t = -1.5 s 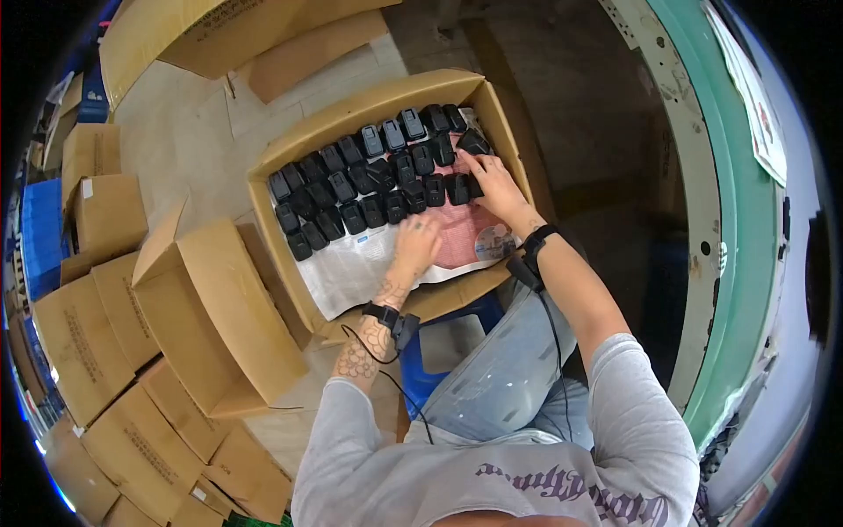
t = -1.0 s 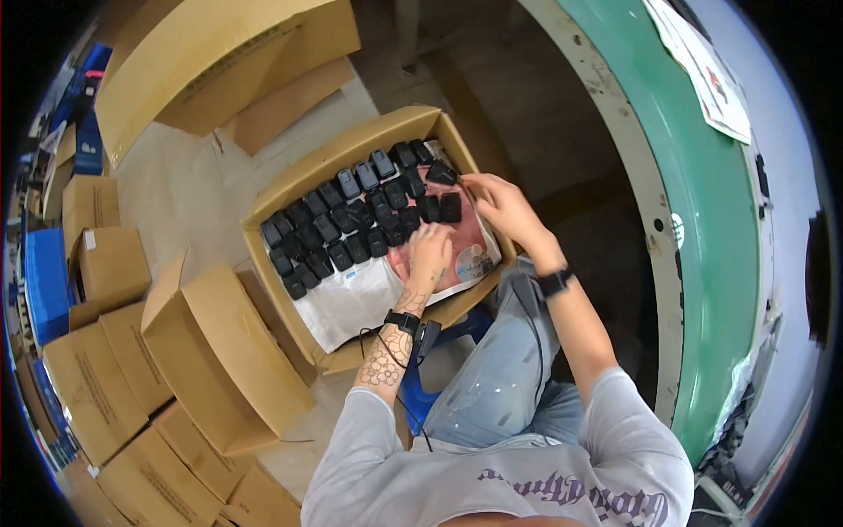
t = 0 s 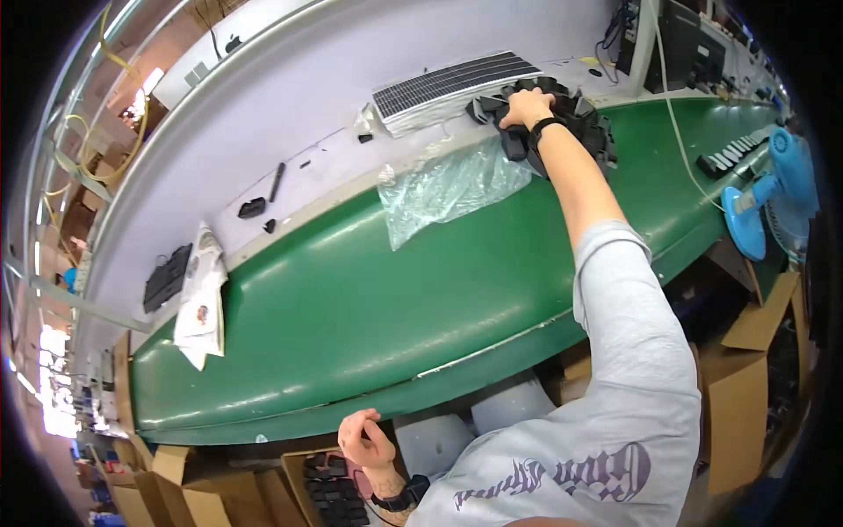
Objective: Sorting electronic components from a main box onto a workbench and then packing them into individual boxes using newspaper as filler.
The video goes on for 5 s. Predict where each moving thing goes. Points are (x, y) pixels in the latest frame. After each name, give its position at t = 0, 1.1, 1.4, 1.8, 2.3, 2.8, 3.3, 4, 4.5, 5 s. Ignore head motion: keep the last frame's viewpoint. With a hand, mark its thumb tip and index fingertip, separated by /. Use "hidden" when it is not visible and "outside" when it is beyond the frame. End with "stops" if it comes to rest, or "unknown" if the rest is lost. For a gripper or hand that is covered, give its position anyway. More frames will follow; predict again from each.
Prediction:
black charger: hidden (469, 172) (474, 167) (396, 232) (405, 270) (401, 269) (436, 273) (441, 280) hidden hidden
black charger: hidden (466, 224) (458, 217) (458, 217) (456, 222) (436, 272) (436, 272) (462, 268) (459, 258) (250, 399)
black charger: hidden (498, 229) (502, 227) (502, 227) (489, 213) (489, 264) (489, 264) (489, 264) (470, 248) (421, 363)
black charger: hidden (514, 153) (508, 141) (535, 235) (518, 267) (518, 267) (514, 271) (507, 276) (452, 300) (366, 494)
black charger: hidden (578, 199) (578, 199) (578, 199) (578, 199) (578, 199) (578, 199) (532, 256) (481, 295) (384, 362)
left hand: (365, 419)/(361, 413) (462, 201)/(451, 168) (480, 181)/(472, 151) (388, 237)/(387, 216) (441, 234)/(447, 208) (407, 281)/(393, 246) (447, 295)/(429, 236) (455, 295)/(446, 245) (461, 278)/(447, 239) (285, 424)/(238, 417)
right hand: (506, 128)/(516, 106) (469, 220)/(455, 201) (503, 150)/(504, 132) (533, 210)/(534, 203) (473, 221)/(476, 203) (505, 249)/(502, 213) (526, 238)/(516, 197) (516, 275)/(506, 217) (479, 260)/(453, 222) (409, 373)/(357, 309)

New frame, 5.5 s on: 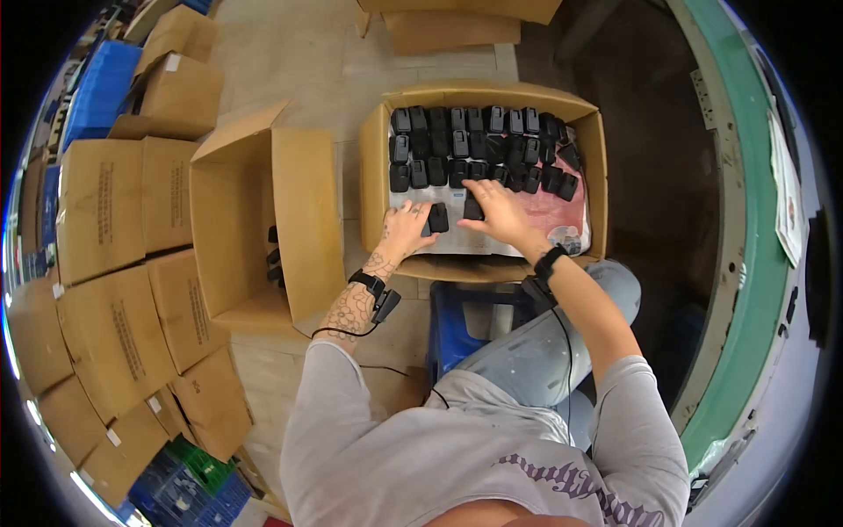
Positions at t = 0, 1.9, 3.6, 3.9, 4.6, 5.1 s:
black charger: hidden hidden (661, 487) (661, 483) (680, 501) (680, 501)
black charger: hidden hidden (659, 507) (644, 499) (649, 490) (652, 483)
black charger: hidden hidden (678, 492) (678, 492) (633, 507) (635, 504)
left hand: (438, 235)/(430, 202) (574, 184)/(574, 162) (661, 480)/(680, 473) (652, 477)/(670, 476) (631, 504)/(651, 496) (624, 500)/(652, 502)
right hand: (464, 221)/(470, 181) outside (666, 506)/(667, 497) (662, 497)/(666, 497) (633, 507)/(638, 505) (673, 488)/(677, 499)

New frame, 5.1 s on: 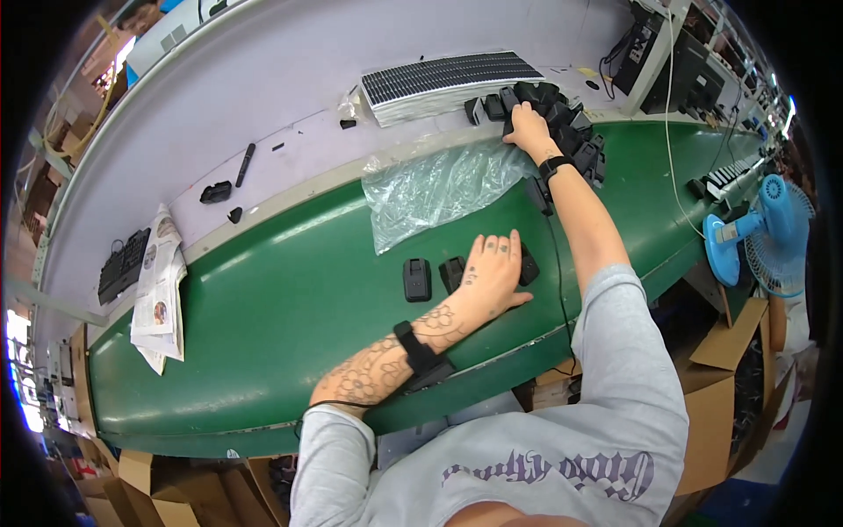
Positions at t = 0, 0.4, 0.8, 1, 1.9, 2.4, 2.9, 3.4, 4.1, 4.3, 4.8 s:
black charger: (453, 274) (453, 274) (453, 274) (453, 274) (362, 422) (370, 521) (382, 515) (374, 509) (378, 508) (384, 519) (384, 519)
black charger: (484, 265) (474, 268) (470, 274) (468, 276) (483, 214) (340, 517) (361, 506) (366, 500) hidden hidden hidden
black charger: (526, 266) (529, 270) (497, 279) (497, 279) (376, 464) (340, 508) (362, 498) hidden hidden hidden hidden
black charger: (512, 124) (501, 147) (523, 253) (525, 273) hidden hidden hidden hidden hidden hidden hidden
left hand: (525, 294)/(512, 232) (541, 287)/(520, 237) (490, 301)/(491, 241) (463, 305)/(450, 233) (404, 436)/(347, 394) (378, 515)/(362, 524) (392, 517)/(369, 524) (369, 510)/(363, 519) (364, 518)/(364, 520) outside outside
right hand: (501, 138)/(511, 113) (492, 156)/(494, 121) (506, 238)/(500, 222) (505, 262)/(508, 240) (481, 241)/(475, 187) (355, 520)/(327, 511) (372, 509)/(350, 502) (377, 505)/(355, 502) (369, 494)/(355, 500) (367, 480)/(360, 474) (384, 481)/(377, 477)

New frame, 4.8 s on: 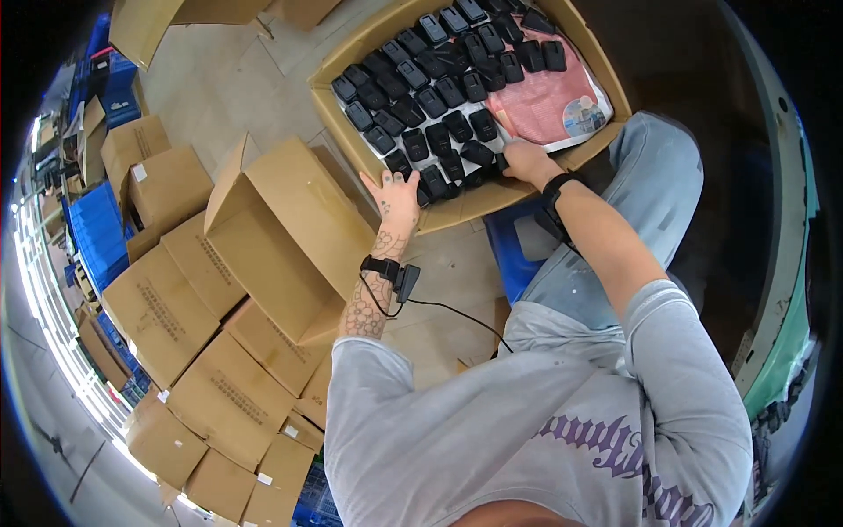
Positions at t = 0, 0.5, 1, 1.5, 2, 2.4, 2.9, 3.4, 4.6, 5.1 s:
black charger: hidden hidden hidden hidden hidden hidden hidden hidden (758, 385) (755, 408)
left hand: (411, 202)/(409, 176) (418, 191)/(416, 183) (422, 198)/(417, 181) (455, 174)/(454, 157) (463, 113)/(475, 93) (786, 364)/(791, 378) (783, 405)/(781, 409) (765, 397)/(784, 376) (783, 342)/(787, 321) (765, 368)/(780, 361)
right hand: (509, 174)/(511, 162) (512, 151)/(517, 143) (507, 154)/(516, 149) (506, 154)/(508, 136) (753, 379)/(761, 367) (761, 436)/(762, 455) (774, 397)/(782, 402) (787, 371)/(790, 376) (749, 388)/(764, 389) (751, 406)/(755, 412)

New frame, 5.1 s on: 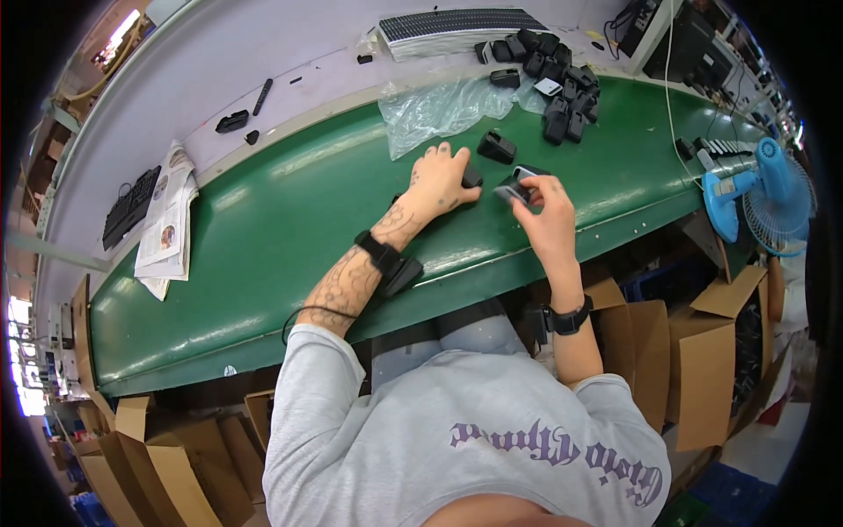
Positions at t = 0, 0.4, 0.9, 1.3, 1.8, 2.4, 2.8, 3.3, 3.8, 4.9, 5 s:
black charger: (469, 177) (452, 188) (431, 202) (415, 214) hidden hidden hidden hidden hidden hidden hidden
black charger: (512, 192) (474, 194) (462, 212) (456, 207) (450, 201) (442, 194) (441, 171) (369, 133) (326, 428) hidden hidden
black charger: (497, 146) (493, 145) (487, 195) (490, 201) (474, 209) (463, 196) (491, 191) (522, 185) (310, 409) hidden hidden
black charger: (532, 178) (532, 178) (534, 175) (535, 173) (516, 204) (511, 196) (506, 189) (500, 181) hidden hidden hidden
left hand: (472, 192)/(462, 159) (480, 222)/(455, 162) (483, 214)/(469, 173) (500, 218)/(476, 161) (469, 233)/(462, 168) (455, 208)/(434, 170) (459, 186)/(435, 149) (403, 146)/(354, 132) (337, 427)/(315, 434) (347, 404)/(319, 403) (346, 405)/(318, 404)
right hand: (512, 203)/(520, 186) (489, 146)/(495, 118) (478, 186)/(492, 169) (528, 179)/(532, 150) (529, 223)/(530, 214) (462, 214)/(454, 163) (486, 200)/(475, 161) (528, 146)/(507, 111) (321, 416)/(297, 403) (311, 381)/(296, 374) (323, 374)/(309, 370)

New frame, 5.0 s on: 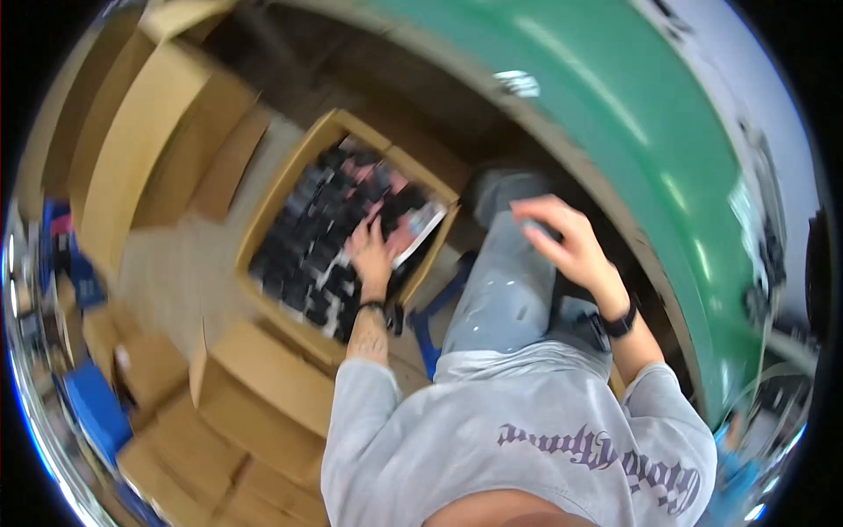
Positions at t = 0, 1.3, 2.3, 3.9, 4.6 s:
black charger: hidden (709, 258) (712, 279) hidden hidden
black charger: hidden (736, 272) (715, 290) (708, 281) (412, 271)
black charger: hidden hidden (707, 315) (712, 304) (657, 318)
left hand: (388, 248)/(368, 221) (702, 276)/(729, 246) (705, 299)/(726, 278) (699, 295)/(718, 268) (442, 286)/(392, 262)
right hand: (519, 235)/(507, 212) (727, 272)/(745, 267) (720, 302)/(739, 280) (702, 308)/(728, 293) (693, 329)/(645, 266)

